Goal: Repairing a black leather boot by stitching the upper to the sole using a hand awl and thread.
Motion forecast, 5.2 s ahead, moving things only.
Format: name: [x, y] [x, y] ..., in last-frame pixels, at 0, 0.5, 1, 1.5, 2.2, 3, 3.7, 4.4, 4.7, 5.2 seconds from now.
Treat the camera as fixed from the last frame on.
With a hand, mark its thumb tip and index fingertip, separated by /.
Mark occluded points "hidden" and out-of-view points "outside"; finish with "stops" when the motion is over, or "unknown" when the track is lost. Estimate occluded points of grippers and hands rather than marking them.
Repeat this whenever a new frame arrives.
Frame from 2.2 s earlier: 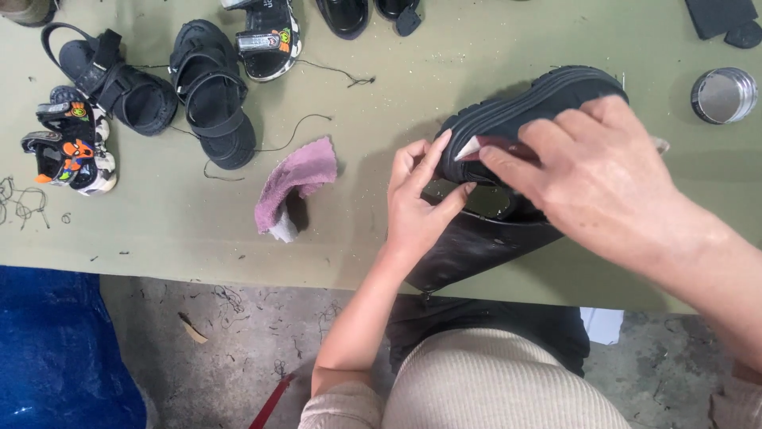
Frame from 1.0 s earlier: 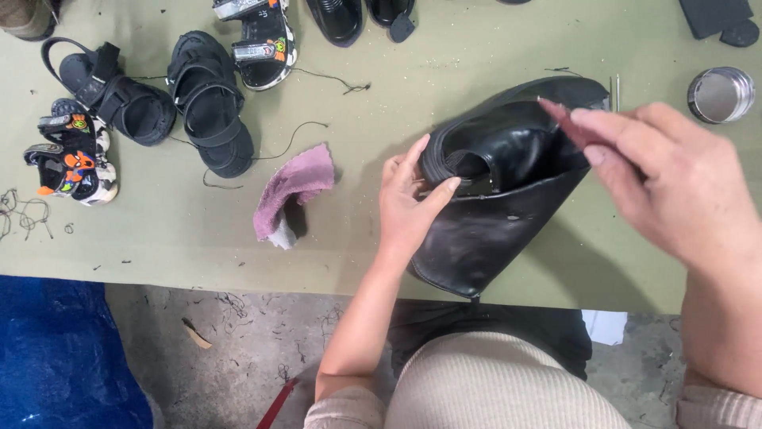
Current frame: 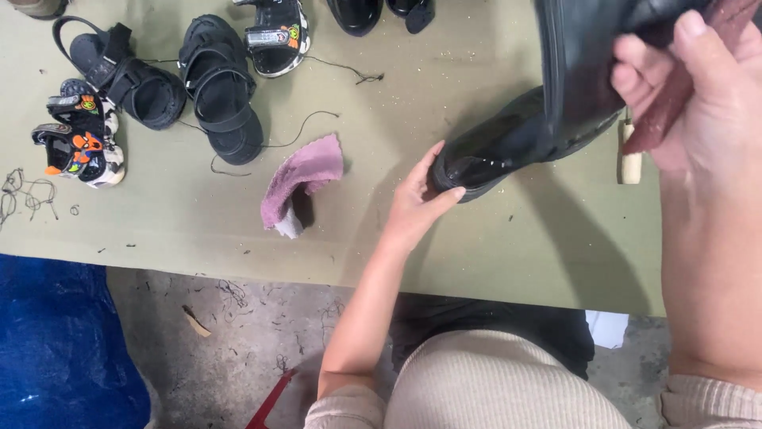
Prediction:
black leather boot: [560, 101] [538, 95] [544, 101] [549, 101] [550, 106] [534, 106] [531, 112] [512, 117] [508, 113] [504, 117]
rolled reddish sandpaper: [673, 101] [669, 58] [480, 193] [474, 213] [595, 185] [604, 158] [609, 164] [633, 109] [569, 137] [491, 193]
left hand: [459, 192]/[443, 144] [473, 190]/[454, 139] [482, 206]/[463, 139] [488, 223]/[466, 159] [492, 206]/[466, 145] [480, 213]/[458, 158] [503, 208]/[487, 184] [462, 155]/[466, 163] [461, 151]/[462, 151] [456, 150]/[456, 147]
right hand: [680, 19]/outside [606, 104]/[644, 42] [525, 217]/[487, 195] [490, 237]/[489, 214] [602, 203]/[610, 192] [607, 173]/[611, 166] [611, 179]/[612, 166] [638, 139]/[624, 107] [559, 179]/[567, 139] [492, 230]/[491, 195]

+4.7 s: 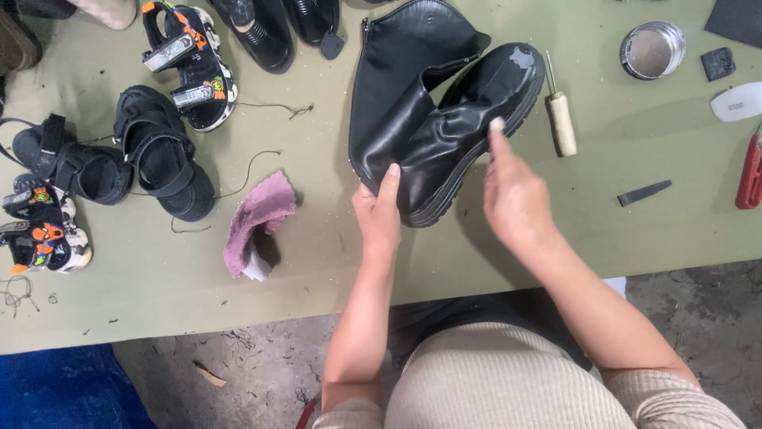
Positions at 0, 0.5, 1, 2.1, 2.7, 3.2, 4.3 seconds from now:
black leather boot: [431, 119] [429, 123] [427, 123] [422, 119] [417, 117] [417, 112] [424, 114]
rolled reddish sandpaper: [497, 127] [433, 198] [455, 168] [542, 56] [482, 116] [406, 213] [451, 149]
left hand: [396, 165]/[399, 163] [391, 164]/[394, 160] [388, 161]/[387, 155] [373, 153]/[368, 146] [371, 150]/[367, 147] [371, 149]/[367, 146] [388, 159]/[389, 156]
right hand: [498, 169]/[495, 130] [444, 234]/[433, 201] [470, 204]/[459, 171] [544, 95]/[541, 66] [497, 155]/[490, 125] [432, 245]/[412, 219] [455, 185]/[450, 154]

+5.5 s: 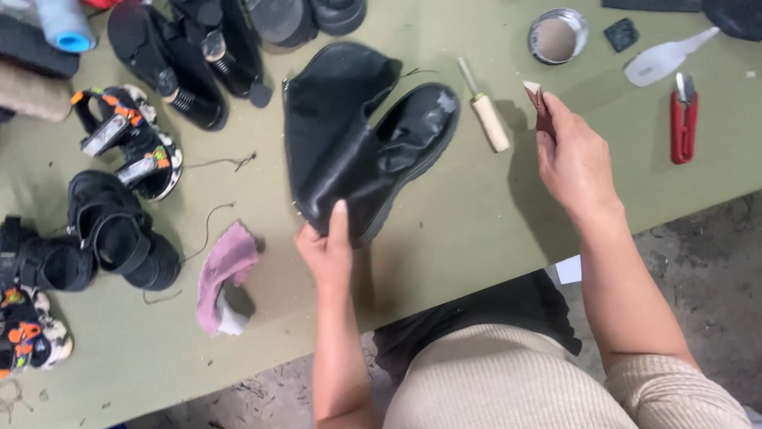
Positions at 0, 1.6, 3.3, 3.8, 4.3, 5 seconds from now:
black leather boot: [357, 143] [331, 153] [318, 151] stops
rolled reddish sandpaper: [539, 110] [528, 94] hidden hidden hidden [411, 200]
black strap sandal: [38, 256] [38, 256] [38, 256] [21, 316] outside [261, 334]
length of black thread: [206, 223] [206, 223] [206, 223] [93, 302] [57, 342] [290, 342]
left hand: [339, 210]/[344, 214] [285, 177]/[285, 160] [58, 292]/[67, 279] [17, 332]/[27, 319] outside outside
right hand: [541, 136]/[545, 100] [545, 109]/[548, 77] unknown

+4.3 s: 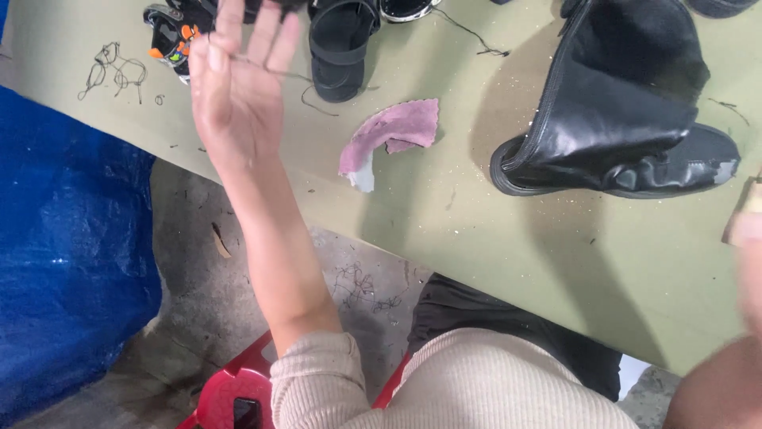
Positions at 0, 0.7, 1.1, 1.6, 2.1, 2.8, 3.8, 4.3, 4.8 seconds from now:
black strap sandal: [244, 10] [659, 256] [678, 283] outside [649, 127] [331, 118] [274, 106] [252, 101] [283, 93]
black strap sandal: [341, 42] [341, 42] [341, 42] [341, 42] [341, 42] [341, 42] hidden hidden outside
length of black thread: [304, 79] [473, 250] [516, 186] [311, 105] [312, 194] [338, 202] [329, 192] [313, 184] [330, 195]
left hand: [219, 50]/[231, 57] [506, 287]/[534, 290] [586, 197]/[599, 215] [284, 113]/[284, 107] [238, 210]/[251, 205] [322, 206]/[327, 204] [279, 158]/[281, 153] [261, 154]/[263, 152] [282, 141]/[293, 142]
right hand: [761, 183]/[720, 194] [651, 357]/[693, 161] outside/[668, 191] outside outside [368, 56]/[362, 57] unknown

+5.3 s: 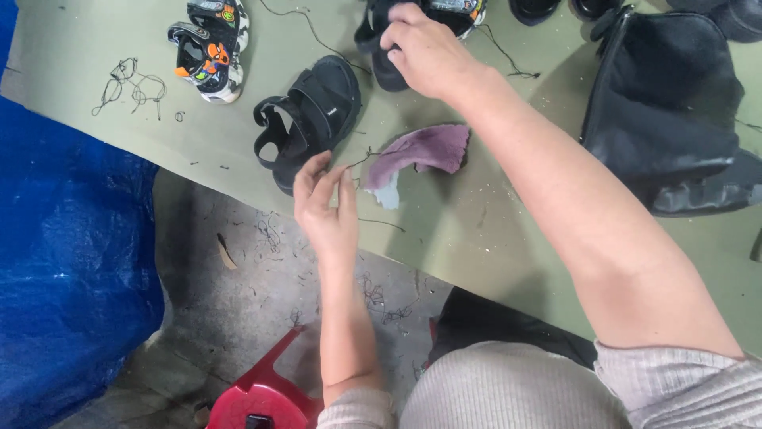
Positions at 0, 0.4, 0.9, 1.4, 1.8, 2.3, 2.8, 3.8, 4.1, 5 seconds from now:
black leather boot: [667, 119] [667, 119] [667, 119] [667, 119] [667, 119] [667, 119] [667, 119] [667, 119] [646, 158] [644, 151]
black strap sandal: [387, 48] [409, 37] stops
pink cloth: [414, 153] [399, 162] [389, 137] stops
length of black thread: [361, 179] [389, 228] [526, 246] outside outside outside outside [659, 231] stops
wooden-handled awl: outside outside outside outside outside outside outside outside outside [691, 214]
left hand: [346, 173]/[347, 165] [374, 193]/[383, 184] [484, 231]/[500, 228] [724, 293]/[742, 288] [687, 273]/[693, 284] [604, 215]/[611, 224] [599, 223]/[594, 233] [542, 228]/[534, 197] [563, 204]/[547, 166] [583, 204]/[559, 155]
right hand: [393, 54]/[388, 46] [412, 181]/[394, 157] [580, 208]/[573, 183] [693, 318]/[715, 262] outside outside outside outside outside [668, 216]/[702, 204]

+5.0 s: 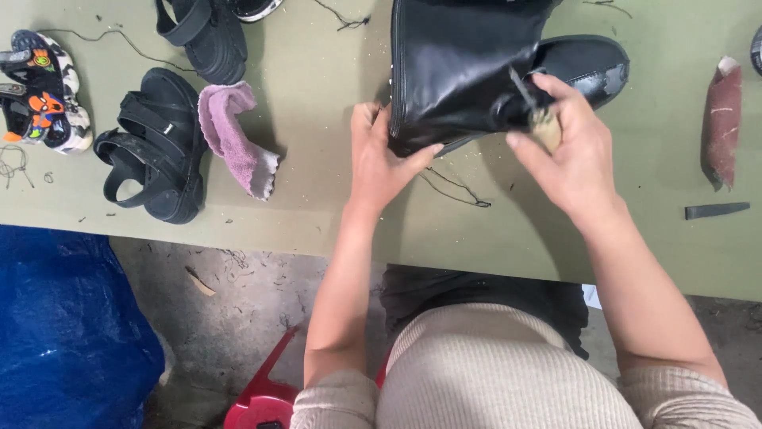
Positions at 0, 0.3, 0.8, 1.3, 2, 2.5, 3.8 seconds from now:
black leather boot: [482, 72] [470, 69] [478, 63] [480, 61] [481, 58] [481, 59] [528, 55]
wooden-handled awl: [543, 125] [544, 47] [565, 50] [587, 56] [592, 99] [563, 113] [665, 86]
left hand: [439, 148]/[400, 104] [433, 122]/[406, 98] [443, 123]/[417, 111] [440, 120]/[407, 120] [424, 95]/[395, 127] [424, 78]/[397, 109] [418, 92]/[451, 67]
right hand: [514, 136]/[540, 113] [521, 54]/[562, 59] [525, 61]/[559, 73] [553, 52]/[573, 79] [556, 99]/[546, 95] [531, 118]/[538, 125] [576, 96]/[630, 79]

